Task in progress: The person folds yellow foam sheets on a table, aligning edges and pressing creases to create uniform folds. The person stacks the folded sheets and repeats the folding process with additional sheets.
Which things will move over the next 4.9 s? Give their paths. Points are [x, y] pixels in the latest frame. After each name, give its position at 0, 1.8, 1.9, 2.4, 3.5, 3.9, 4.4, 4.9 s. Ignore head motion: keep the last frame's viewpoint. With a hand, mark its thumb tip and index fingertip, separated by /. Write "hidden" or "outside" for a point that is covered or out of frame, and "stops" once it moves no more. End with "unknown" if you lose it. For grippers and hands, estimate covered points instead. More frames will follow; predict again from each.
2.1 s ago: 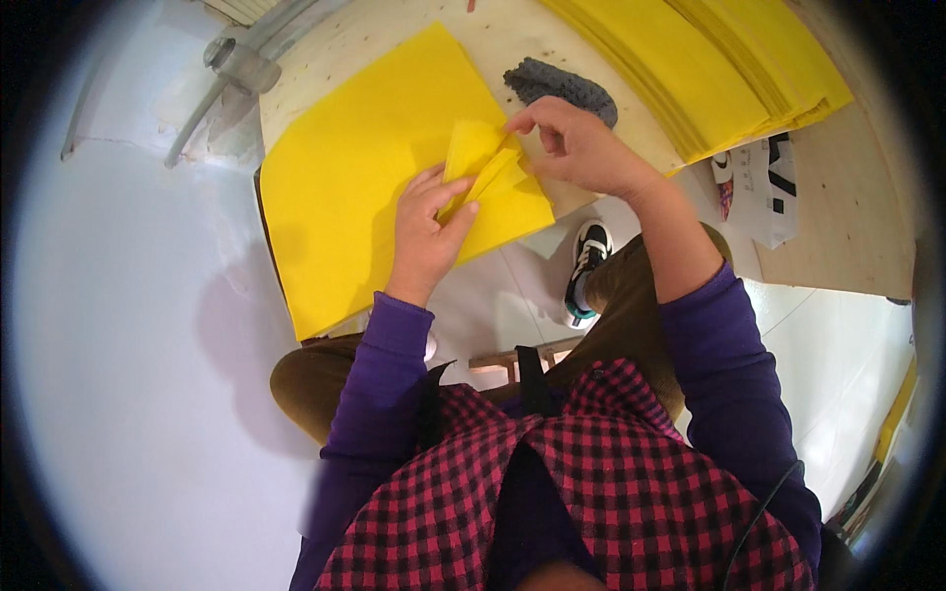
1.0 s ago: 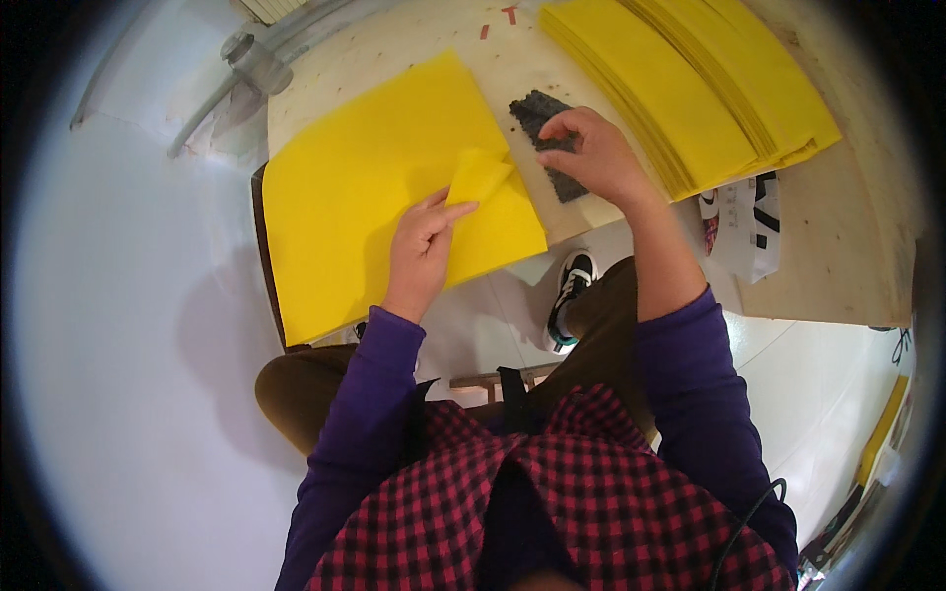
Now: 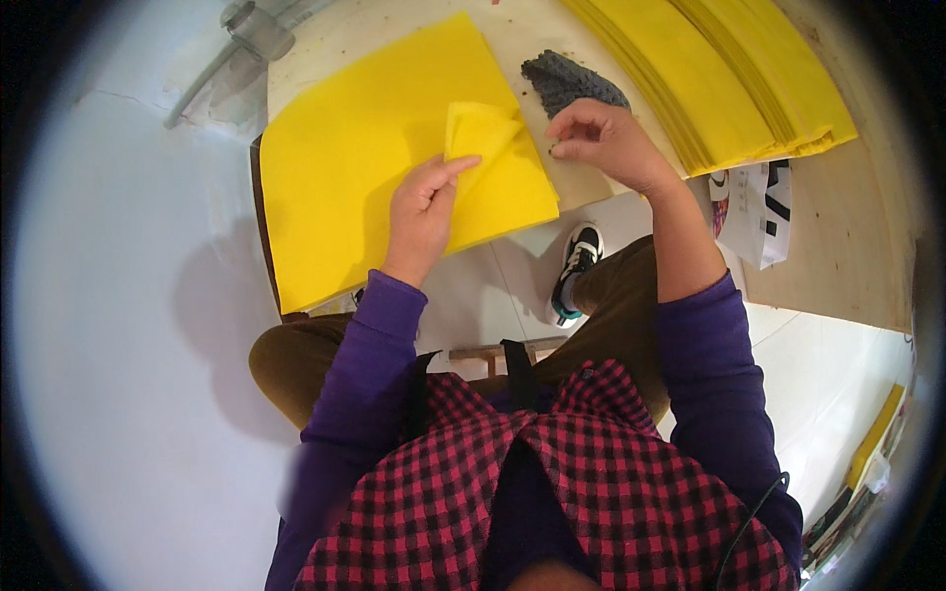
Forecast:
left hand: [452, 177]/[471, 163] [480, 204]/[478, 168] [482, 208]/[481, 168] [464, 193]/[456, 158] [480, 207]/[488, 179] [483, 213]/[481, 176] [478, 206]/[478, 177] [494, 222]/[490, 184]
right hand: [560, 151]/[555, 132] [526, 166]/[527, 159] [520, 157]/[522, 153] [572, 114]/[569, 100] [525, 166]/[523, 161] [513, 157]/[519, 154] [538, 166]/[527, 142] [528, 178]/[522, 166]

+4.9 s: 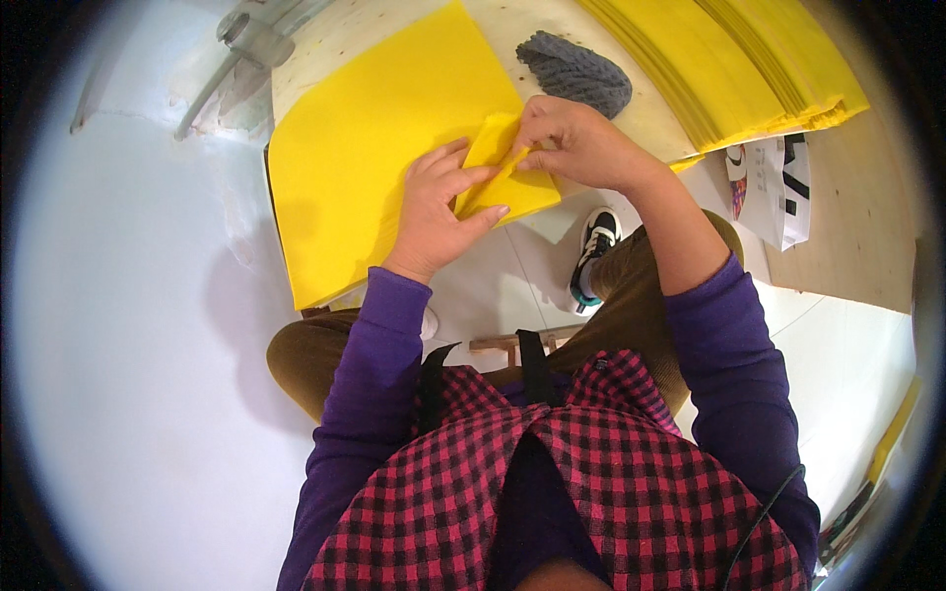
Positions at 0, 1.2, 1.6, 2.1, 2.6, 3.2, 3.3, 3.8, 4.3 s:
gray knitted cloth: [576, 72] [563, 78] [576, 77] [576, 77] [558, 67] [576, 75] stops
left hand: [498, 209]/[491, 172] [470, 183]/[463, 170] [472, 183]/[467, 169] [482, 190]/[475, 165] [477, 192]/[470, 166] [470, 187]/[466, 169] [471, 187]/[466, 169] [472, 188]/[466, 167] [487, 206]/[476, 166]
right hand: [529, 163]/[522, 151] [565, 106]/[568, 98] [547, 188]/[540, 171] [528, 160]/[530, 153] [545, 105]/[547, 101] [552, 168]/[551, 151] [550, 182]/[544, 162] [541, 167]/[542, 161] [527, 157]/[530, 149]

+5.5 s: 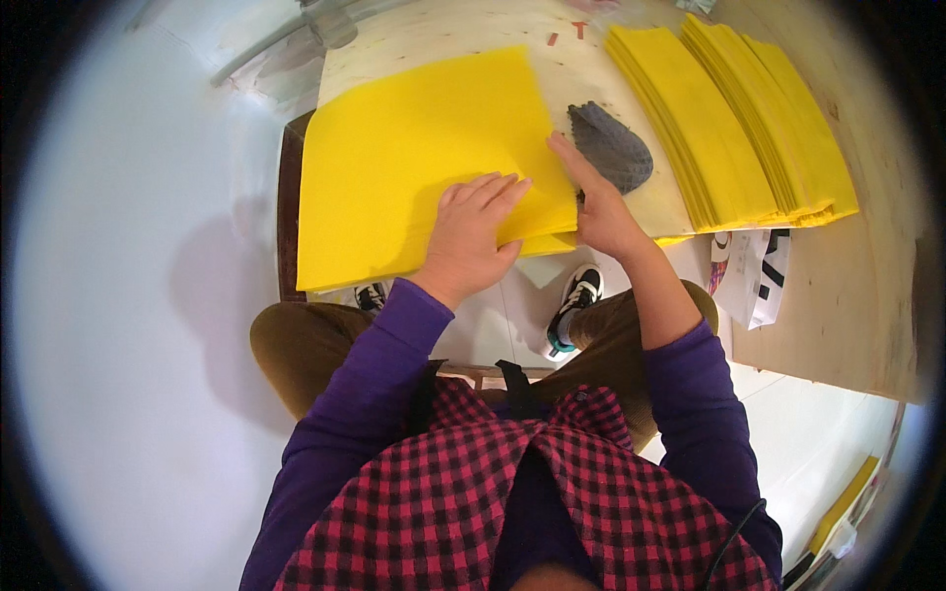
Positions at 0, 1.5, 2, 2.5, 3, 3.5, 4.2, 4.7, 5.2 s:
bunch of yellow foam sheets: [432, 160] [409, 166] [409, 158] [408, 172] [403, 179] [410, 179] [399, 184] stops
left hand: [517, 238]/[525, 181] [312, 241]/[311, 226] [313, 227]/[318, 220] [314, 250]/[315, 227] [316, 256]/[301, 220] [313, 249]/[291, 211] [313, 251]/[295, 213] [316, 261]/[315, 237] [314, 268]/[321, 247]
right hand: [571, 206]/[551, 142] [562, 186]/[547, 173] [567, 183]/[559, 173] [567, 222]/[555, 195] [570, 227]/[556, 198] [559, 221]/[577, 145] [551, 233]/[554, 153] [560, 220]/[539, 199] [565, 212]/[542, 201]

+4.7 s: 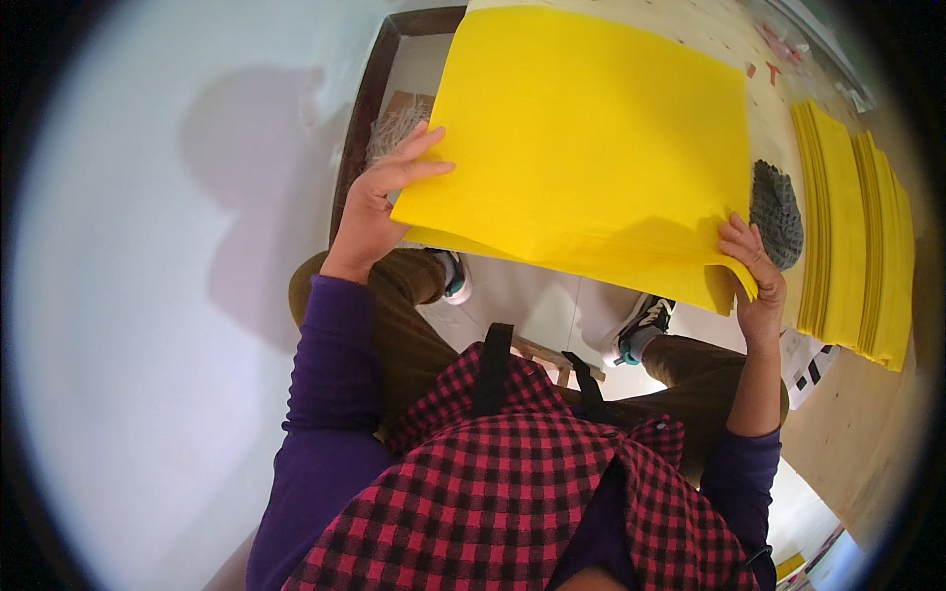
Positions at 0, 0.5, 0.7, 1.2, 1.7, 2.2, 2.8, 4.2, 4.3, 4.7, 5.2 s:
bunch of yellow foam sheets: [588, 142] [589, 139] [587, 142] [588, 145] [599, 131] [616, 107] stops
gray knitted cloth: [776, 213] [776, 213] [776, 213] [776, 213] [776, 213] [776, 213] [767, 215] [799, 227] stops
left hand: [438, 196]/[452, 165] [425, 200]/[451, 180] [429, 205]/[452, 183] [421, 207]/[450, 182] [433, 149]/[441, 134] [456, 94]/[459, 100] [456, 96]/[458, 101] [459, 99]/[467, 101] [462, 104]/[468, 102] [471, 112]/[471, 94] [474, 116]/[475, 94]
right hand: [722, 269]/[720, 244] [728, 263]/[720, 245] [725, 272]/[718, 250] [722, 272]/[716, 252] [743, 215]/[736, 208] [743, 179]/[735, 176] [776, 219]/[777, 224] [721, 204]/[729, 180] [722, 206]/[733, 177] [715, 205]/[738, 162] [666, 190]/[688, 121]

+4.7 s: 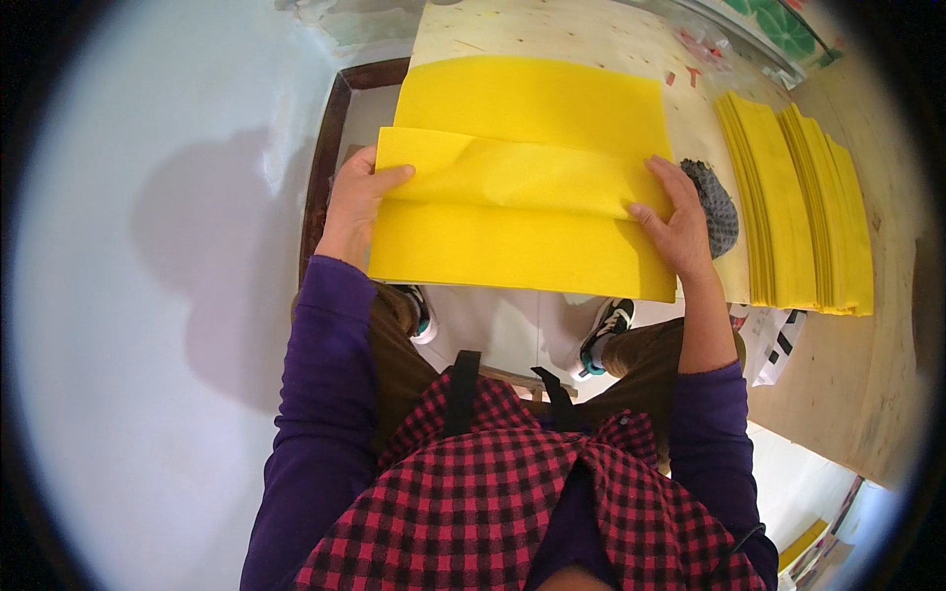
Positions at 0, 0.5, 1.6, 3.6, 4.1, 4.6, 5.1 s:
left hand: [410, 165]/[409, 150] [412, 169]/[412, 149] [401, 153]/[408, 145] [395, 151]/[406, 145] [389, 157]/[401, 144] [385, 157]/[396, 147] [380, 148]/[393, 138]
right hand: [634, 208]/[650, 164] [581, 204]/[592, 140] [672, 194]/[672, 191] [486, 264]/[485, 242] [648, 216]/[657, 157] [667, 262]/[669, 232] [668, 173]/[666, 165]

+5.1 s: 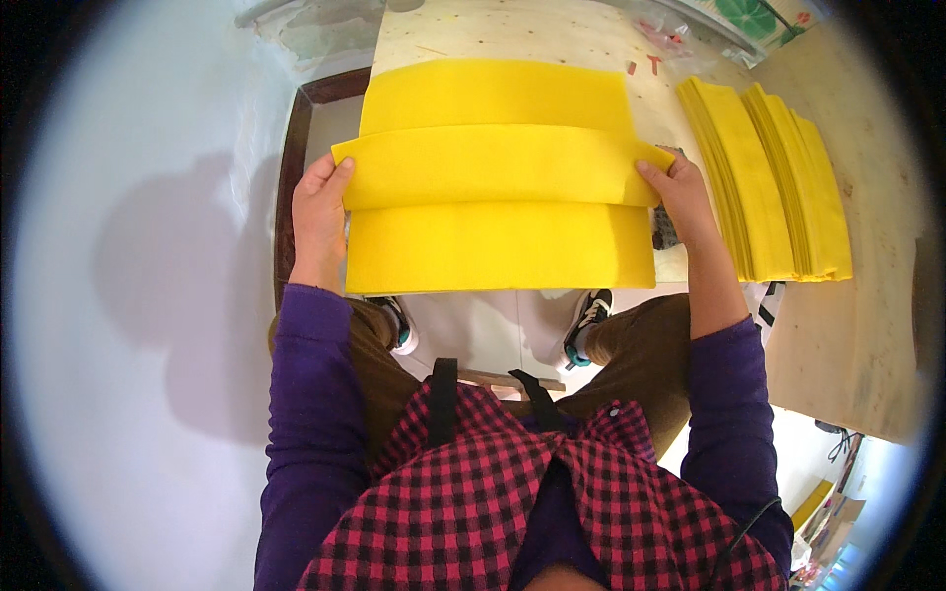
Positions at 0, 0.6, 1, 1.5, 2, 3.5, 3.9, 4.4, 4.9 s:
left hand: [349, 160]/[360, 149] [358, 167]/[357, 154] [360, 174]/[350, 154] [361, 176]/[345, 143] [370, 170]/[354, 139] [580, 183]/[555, 142] [446, 173]/[400, 141] unknown
right hand: [637, 161]/[634, 153] [624, 168]/[628, 156] [621, 168]/[626, 153] [619, 171]/[633, 149] [637, 155]/[655, 123] [580, 177]/[615, 147] [580, 176]/[618, 146] [460, 185]/[491, 139] [595, 192]/[630, 164]

